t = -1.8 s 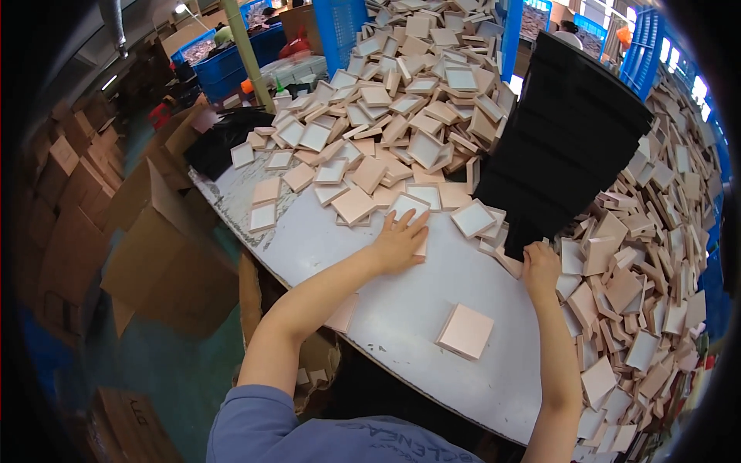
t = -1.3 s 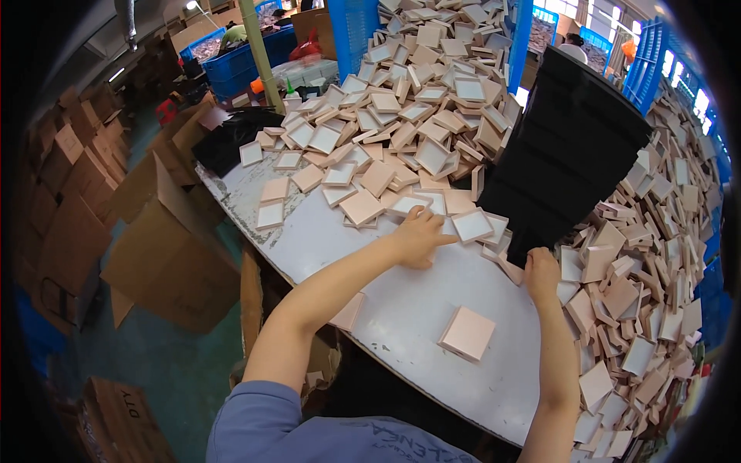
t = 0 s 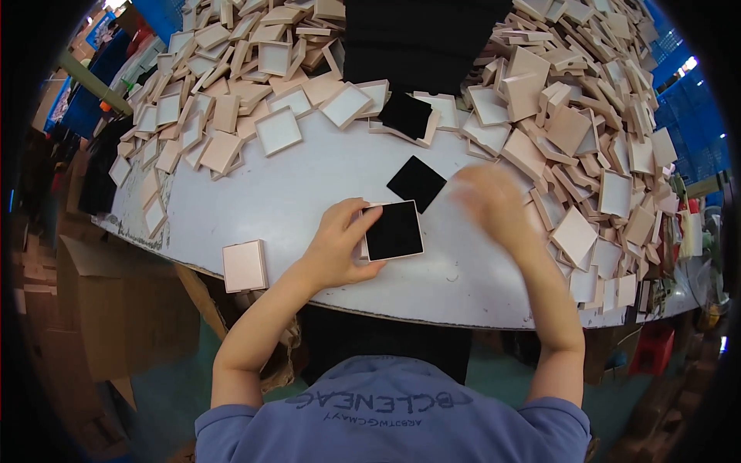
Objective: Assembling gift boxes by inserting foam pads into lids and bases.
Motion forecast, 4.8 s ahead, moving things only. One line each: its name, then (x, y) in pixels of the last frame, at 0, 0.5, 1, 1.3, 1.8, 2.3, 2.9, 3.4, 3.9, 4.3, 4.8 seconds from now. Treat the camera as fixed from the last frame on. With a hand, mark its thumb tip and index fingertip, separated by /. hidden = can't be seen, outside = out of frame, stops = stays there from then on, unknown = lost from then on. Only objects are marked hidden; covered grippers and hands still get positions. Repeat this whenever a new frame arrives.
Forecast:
pink box lid: hidden (476, 172) (449, 168) (397, 229) (400, 229) hidden hidden hidden hidden hidden hidden
pink box base: (279, 131) (279, 131) (279, 131) (279, 131) (287, 125) (400, 233) (393, 237) stops
black foam pad: (416, 183) (416, 183) (416, 183) (416, 183) (417, 179) (426, 169) (392, 238) (391, 234) hidden hidden hidden
pink box lid: hidden hidden (500, 158) (500, 158) (500, 158) (500, 158) (495, 164) (502, 144) (390, 237) stops
pink box base: (345, 105) (345, 105) (345, 105) (345, 105) (345, 105) (345, 105) (345, 105) (345, 105) (345, 105) (345, 105) (386, 158)
black foam pad: (405, 115) (405, 115) (405, 115) (405, 115) (405, 115) (405, 115) (405, 115) (405, 115) (405, 115) (405, 115) (417, 103)
left hand: (379, 260)/(380, 205) (386, 263)/(409, 237) (382, 259)/(392, 214) (382, 265)/(387, 206) (292, 159)/(284, 138) (382, 258)/(374, 250) (384, 274)/(383, 225) (385, 267)/(378, 229) (385, 272)/(382, 210) (368, 199)/(358, 162) (363, 199)/(356, 193)
right hand: (464, 196)/(467, 183) (491, 189)/(489, 175) (447, 213)/(455, 164) (410, 265)/(391, 225) (424, 200)/(434, 179) (441, 191)/(445, 186) (489, 189)/(474, 164) (511, 170)/(505, 130) (399, 278)/(383, 226) (412, 180)/(415, 143) (431, 120)/(434, 116)

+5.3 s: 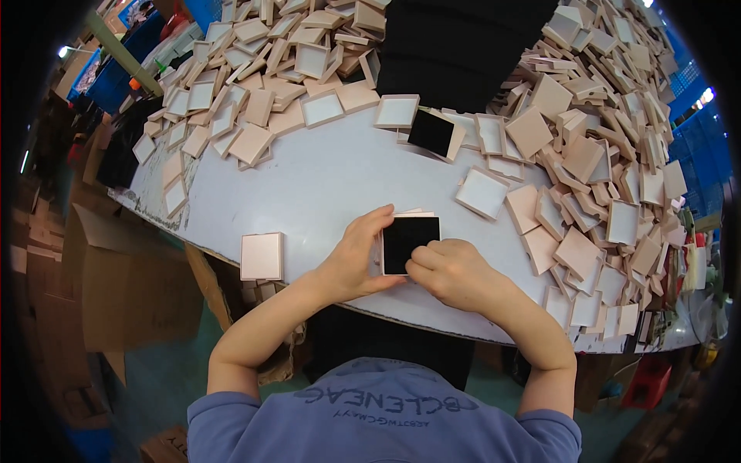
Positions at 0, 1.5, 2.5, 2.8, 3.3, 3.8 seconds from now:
pink box base: (409, 245) (407, 243) (176, 279) hidden hidden hidden
pink box lid: (482, 193) (407, 238) (164, 275) hidden hidden hidden
black foam pad: (431, 132) (431, 132) (430, 133) (431, 134) (443, 145) (443, 145)
left hand: (398, 281)/(391, 228) (393, 279)/(407, 224) (212, 283)/(154, 270) (180, 191)/(163, 181) (155, 144)/(144, 141) (187, 118)/(184, 116)
right hand: (424, 279)/(420, 271) (422, 260)/(425, 212) (431, 154)/(436, 119) (435, 157)/(440, 122) (451, 168)/(453, 130) (455, 171)/(455, 132)

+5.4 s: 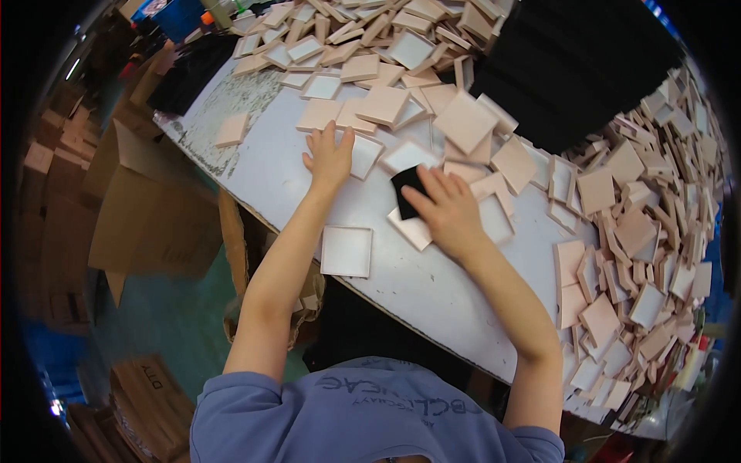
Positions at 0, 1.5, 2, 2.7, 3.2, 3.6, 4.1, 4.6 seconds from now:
black foam pad: (409, 191) (447, 285) (443, 286) (437, 295) hidden hidden hidden hidden
pink box base: (346, 251) (440, 284) (435, 284) (446, 290) (452, 297) (454, 295) (462, 294) (462, 289)
pink box lid: hidden (554, 302) (513, 318) (515, 286) (455, 289) (456, 288) (467, 286) (467, 281)
left hand: (353, 136)/(331, 124) (428, 311)/(451, 263) (426, 314)/(426, 264) (429, 310)/(439, 272) (435, 302)/(450, 251) (439, 303)/(449, 259) (444, 293)/(449, 281) (446, 283)/(456, 272)
right hand: (425, 217)/(406, 197) (581, 274)/(589, 258) (493, 335)/(511, 332) (493, 316)/(523, 271) (447, 310)/(452, 264) (446, 308)/(450, 264) (530, 302)/(544, 264) (567, 291)/(586, 250)

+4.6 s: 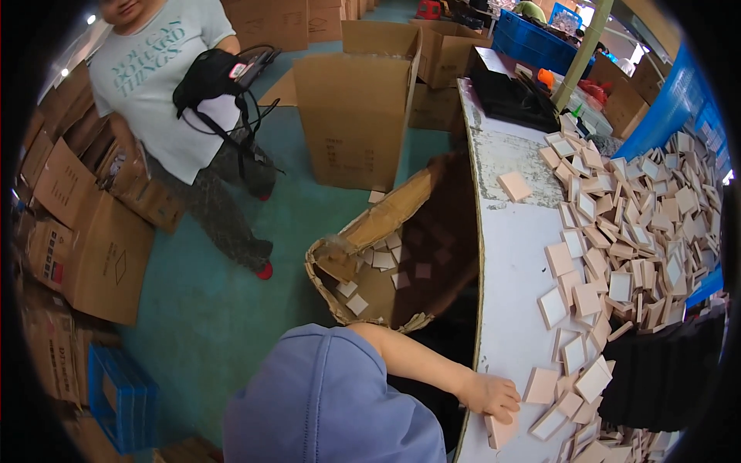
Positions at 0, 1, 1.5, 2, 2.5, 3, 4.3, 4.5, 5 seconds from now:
pink box base: (498, 429) (456, 376) hidden hidden hidden hidden hidden hidden hidden
pink box lid: (502, 428) (460, 375) hidden hidden hidden hidden hidden hidden hidden
pink box base: (541, 385) (541, 385) (541, 385) (530, 387) (510, 414) (505, 411) (513, 420) stops
pink box base: (549, 422) (549, 422) (547, 424) (537, 440) stops
left hand: (491, 416)/(505, 418) (450, 372)/(468, 371) (485, 374)/(528, 372) (502, 388)/(536, 396) (476, 406)/(511, 397) (473, 401)/(510, 394) (480, 416)/(509, 409) (479, 417)/(508, 410) (476, 419)/(519, 408)
right hand: outside (483, 422)/(508, 412) (522, 426)/(530, 427) (596, 425)/(621, 417) unknown

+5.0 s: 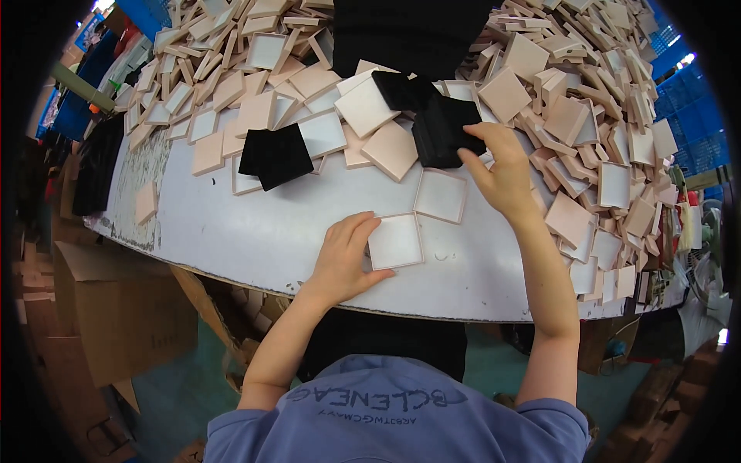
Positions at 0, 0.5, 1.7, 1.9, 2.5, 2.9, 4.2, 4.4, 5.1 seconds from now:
pink box base: (394, 242) (395, 241) (392, 245) (390, 251) (380, 257) (384, 259) hidden hidden hidden
pink box base: (441, 196) (441, 196) (441, 196) (441, 196) (441, 196) (441, 196) (389, 254) (397, 244) (396, 257)
black foam pad: (456, 124) (434, 176) (394, 244) (390, 249) (373, 268) hidden hidden hidden hidden
pink box lid: (512, 177) (512, 177) (459, 231) (452, 232) (392, 238) (382, 257) hidden hidden hidden
black foam pad: hidden hidden hidden hidden hidden hidden (467, 112) (415, 201) (396, 250)
left hand: (387, 274)/(380, 222) (388, 273)/(372, 211) (388, 279)/(396, 238) (379, 278)/(404, 253) (378, 281)/(351, 223) (381, 291)/(374, 231) (377, 286)/(366, 267) (388, 277)/(377, 236) (391, 290)/(366, 218)
right hand: (471, 145)/(471, 139) (452, 209)/(450, 199) (458, 269)/(475, 209) (457, 254)/(456, 195) (393, 269)/(392, 215) (393, 293)/(381, 244) (487, 133)/(488, 127) (435, 219)/(431, 213) (406, 285)/(408, 283)

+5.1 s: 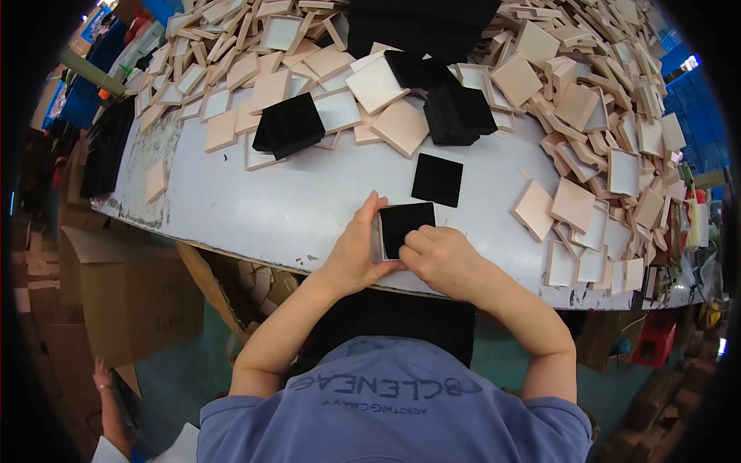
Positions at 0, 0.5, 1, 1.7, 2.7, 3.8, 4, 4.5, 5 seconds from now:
black foam pad: (438, 181) (438, 181) (438, 181) (435, 181) (412, 239) (401, 225) (395, 234) hidden hidden
pink box lid: (534, 210) (525, 198) (400, 234) (405, 233) hidden hidden hidden hidden hidden
pink box base: (337, 111) (337, 111) (337, 111) (341, 105) (411, 240) (404, 227) (399, 236) (407, 234) (412, 229)
pink box lid: (572, 204) (572, 204) (572, 204) (572, 204) (572, 204) (493, 187) (441, 209) (409, 229) (413, 223)
left hand: (400, 268)/(377, 194) (399, 267)/(401, 231) (396, 267)/(398, 211) (327, 130)/(322, 127) (401, 278)/(386, 207) (397, 263)/(422, 238) (395, 261)/(408, 220) (403, 272)/(398, 205) (289, 179)/(267, 154)
right hand: (415, 262)/(417, 260) (532, 227)/(532, 186) (414, 268)/(395, 232) (447, 216)/(455, 196) (452, 260)/(452, 244) (468, 217)/(494, 171) (433, 239)/(441, 183) (416, 271)/(402, 224) (468, 138)/(475, 97)

